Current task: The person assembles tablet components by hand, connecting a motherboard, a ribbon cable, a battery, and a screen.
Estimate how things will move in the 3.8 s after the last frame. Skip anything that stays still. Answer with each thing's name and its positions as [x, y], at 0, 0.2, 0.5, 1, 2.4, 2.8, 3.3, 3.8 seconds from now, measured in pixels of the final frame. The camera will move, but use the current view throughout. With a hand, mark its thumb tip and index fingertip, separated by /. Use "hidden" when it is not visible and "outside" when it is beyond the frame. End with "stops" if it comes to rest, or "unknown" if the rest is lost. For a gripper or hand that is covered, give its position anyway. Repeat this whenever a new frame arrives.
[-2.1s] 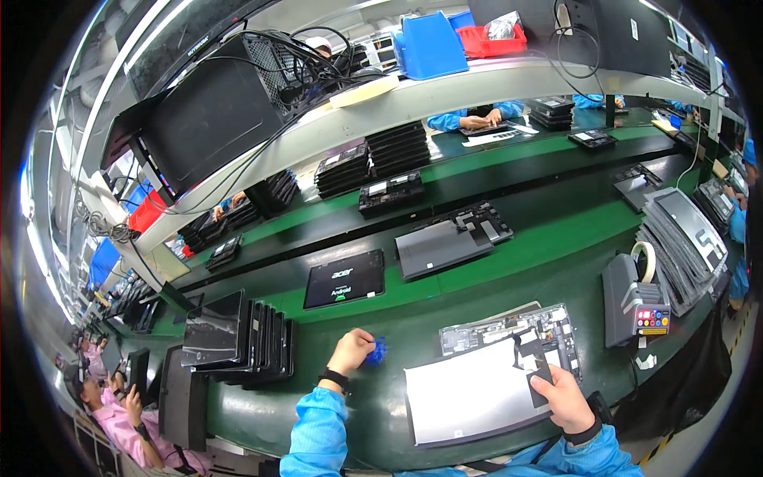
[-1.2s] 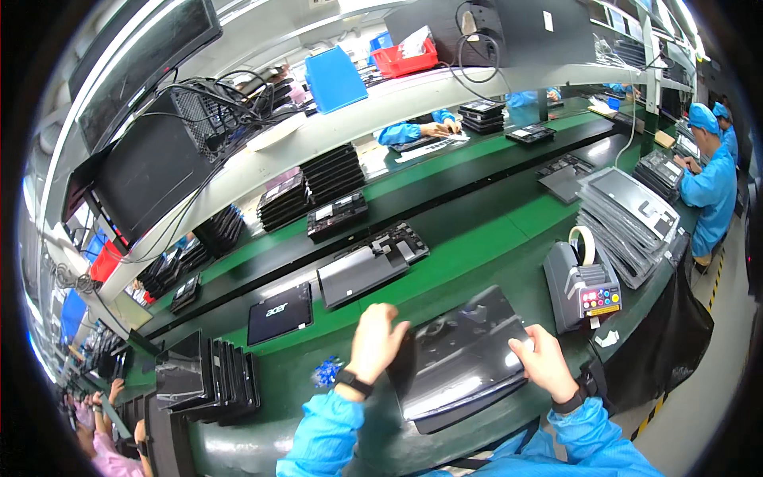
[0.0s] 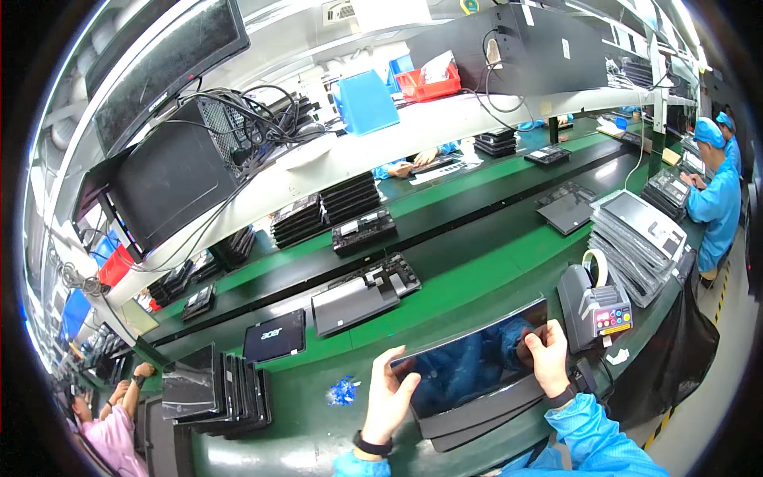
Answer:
black Acer tablet (screen and chassis): [471, 361] [467, 363] [455, 362] [472, 371] [446, 345] [455, 358] [464, 392] [457, 403]
small piece of white tape: [607, 341] [607, 341] [607, 340] hidden [373, 370] [422, 397] hidden hidden
small piece of white tape: hidden hidden hidden hidden [608, 340] [608, 340] [608, 340] [564, 351]
left hand: [421, 376]/[402, 351] [413, 362]/[396, 348] [403, 366]/[387, 356] [416, 368]/[400, 356] [364, 385]/[352, 375] [395, 425]/[402, 417] [445, 389]/[452, 383] [446, 397]/[448, 392]
right hand: [526, 337]/[537, 335] [532, 342]/[543, 337] [607, 350]/[596, 354] [454, 374]/[462, 362] [474, 369]/[472, 353] [504, 356]/[497, 347] [545, 377]/[526, 379] [572, 350]/[568, 352]

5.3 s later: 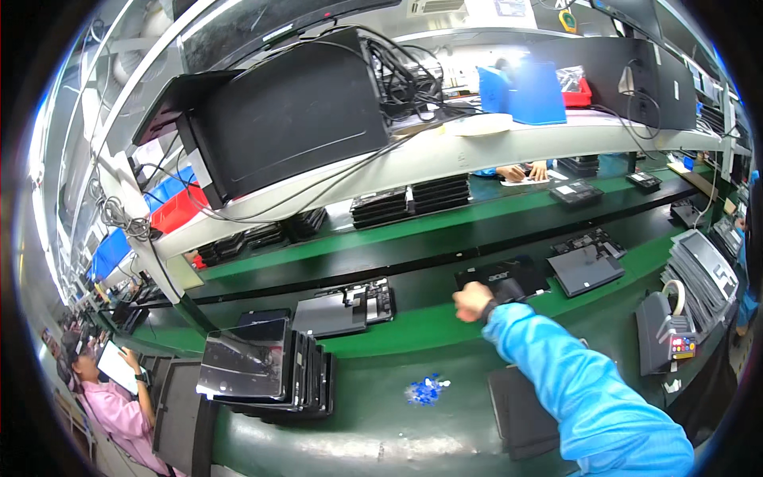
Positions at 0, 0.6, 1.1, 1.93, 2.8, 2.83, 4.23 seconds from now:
black Acer tablet (screen and chassis): [342, 309] [327, 310] [343, 257] [571, 412] [586, 422] [583, 423] [563, 420]
left hand: outside outside outside [448, 440]/[468, 433] [488, 426]/[485, 410] [490, 419]/[486, 405] [424, 383]/[414, 386]
right hand: [459, 301]/[463, 307] [360, 296]/[368, 303] [398, 253]/[401, 248] [606, 375]/[593, 386] [584, 418]/[575, 418] [583, 419]/[574, 420] [585, 422]/[580, 418]

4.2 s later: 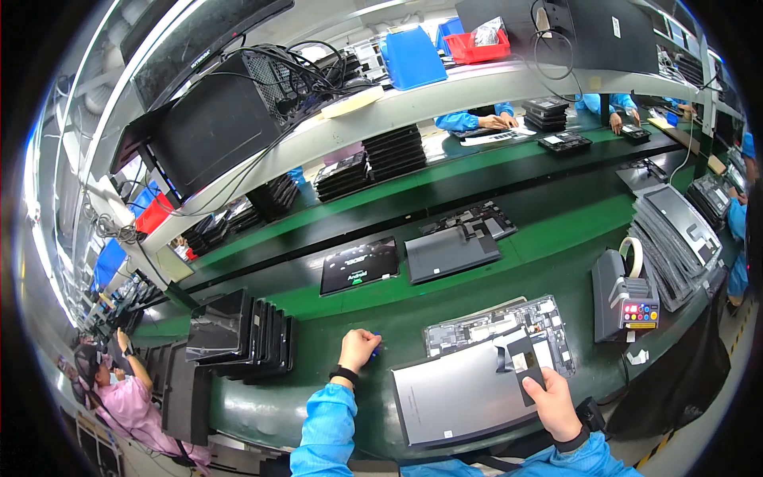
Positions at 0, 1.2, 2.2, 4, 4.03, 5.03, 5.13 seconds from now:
black Acer tablet (screen and chassis): [477, 376] [512, 351] [498, 341] [494, 333] [493, 333] [485, 344] [487, 342]
small piece of white tape: hidden [632, 336] [632, 336] [649, 341] [646, 335] [474, 315] [454, 312]
left hand: [379, 337]/[371, 340] [508, 325]/[489, 309] [437, 343]/[413, 357] [409, 325]/[404, 319] [415, 325]/[410, 319] [427, 322]/[418, 314] [425, 321]/[417, 313]
right hand: [526, 381]/[523, 377] [584, 323]/[568, 326] [561, 322]/[570, 318] [640, 333]/[634, 338] [640, 332]/[636, 337] [459, 320]/[467, 314] [470, 302]/[485, 294]

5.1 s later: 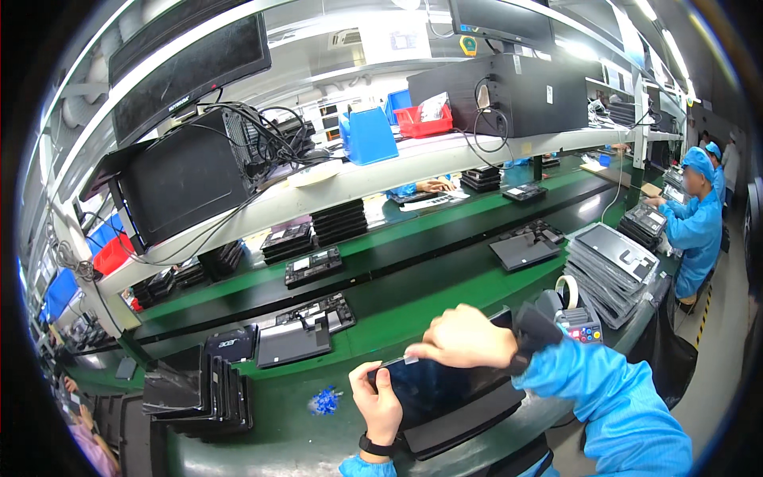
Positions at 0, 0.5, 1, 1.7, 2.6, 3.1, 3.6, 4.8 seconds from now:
black Acer tablet (screen and chassis): [444, 382] [493, 358] [503, 378] [508, 398] [388, 328] [355, 314] stops
black Acer tablet (screen and chassis): [302, 332] [302, 332] [302, 332] [302, 332] [302, 332] [302, 332] [228, 332] [415, 376]
small piece of white tape: [410, 358] [390, 380] [436, 441] hidden hidden hidden hidden hidden
small piece of white tape: hidden [577, 355] [577, 355] [538, 361] hidden hidden hidden hidden
left hand: [383, 370]/[375, 364] [368, 398]/[366, 392] [413, 415]/[422, 403] [452, 404]/[451, 398] [318, 441]/[315, 430] [299, 469]/[294, 466] [301, 469]/[293, 465] [338, 442]/[352, 433]
right hand: [423, 349]/[435, 341] [476, 408]/[473, 389] [500, 395]/[488, 387] [547, 358]/[545, 359] [417, 299]/[418, 306] [348, 315]/[354, 313] [267, 328]/[282, 332] [498, 331]/[491, 339]

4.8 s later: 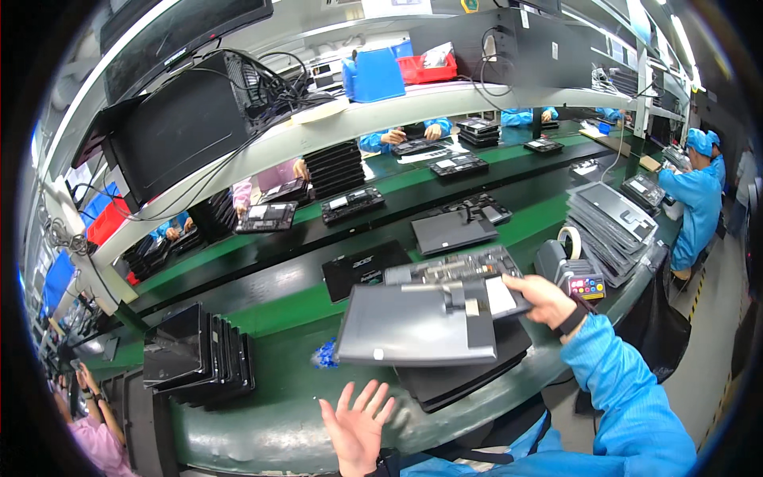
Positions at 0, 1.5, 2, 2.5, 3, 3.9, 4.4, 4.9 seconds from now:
black Acer tablet (screen and chassis): [429, 312] [451, 366] [454, 364] [450, 363] [427, 387] [457, 347] [457, 344] [458, 331]
left hand: [345, 392]/[358, 382] [416, 347]/[402, 348] [418, 344]/[412, 341] [340, 351]/[331, 351] [346, 364]/[347, 349] [405, 339]/[390, 360] [405, 331]/[389, 355] [393, 314]/[376, 308]
right hand: [505, 276]/[497, 284] [496, 349]/[490, 342] [500, 346]/[494, 339] [503, 343]/[496, 336] [490, 350]/[477, 356] [525, 319]/[526, 320] [513, 317]/[526, 316] [523, 301]/[526, 294]

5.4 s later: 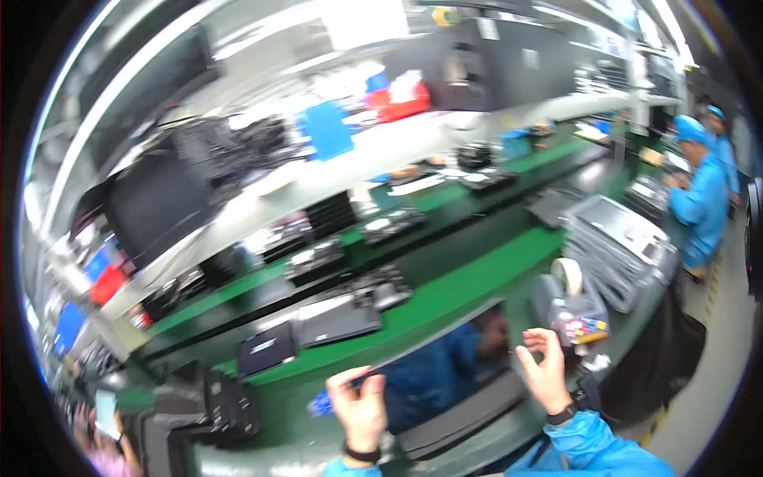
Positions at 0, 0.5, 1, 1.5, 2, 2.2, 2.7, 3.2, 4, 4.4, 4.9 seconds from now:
black Acer tablet (screen and chassis): [435, 370] [433, 363] [426, 394] [431, 390] [410, 362] [433, 362] [442, 372] [457, 400] [460, 403] [434, 409] [405, 284]
small piece of white tape: [587, 347] [599, 348] [512, 372] [364, 382] [331, 371] [344, 384] [388, 426] hidden hidden hidden hidden
small piece of white tape: hidden hidden hidden hidden [579, 346] [579, 346] [579, 346] [576, 348] [504, 348] [449, 339] hidden
left hand: [380, 376]/[362, 371] [377, 380]/[355, 376] [380, 384]/[361, 377] [383, 383]/[365, 377] [337, 378]/[325, 376] [349, 392]/[343, 389] [376, 448]/[379, 435] [429, 404]/[425, 394] [436, 411]/[429, 394] [390, 401]/[397, 396] [317, 465]/[320, 456]
right hand: [523, 346]/[531, 336] [604, 347]/[600, 350] [378, 380]/[381, 367] [387, 381]/[381, 369] [492, 445]/[492, 438] [472, 404]/[467, 382] [477, 381]/[471, 368] [579, 352]/[564, 359] [505, 352]/[509, 348] [472, 405]/[462, 399] [399, 301]/[400, 289]

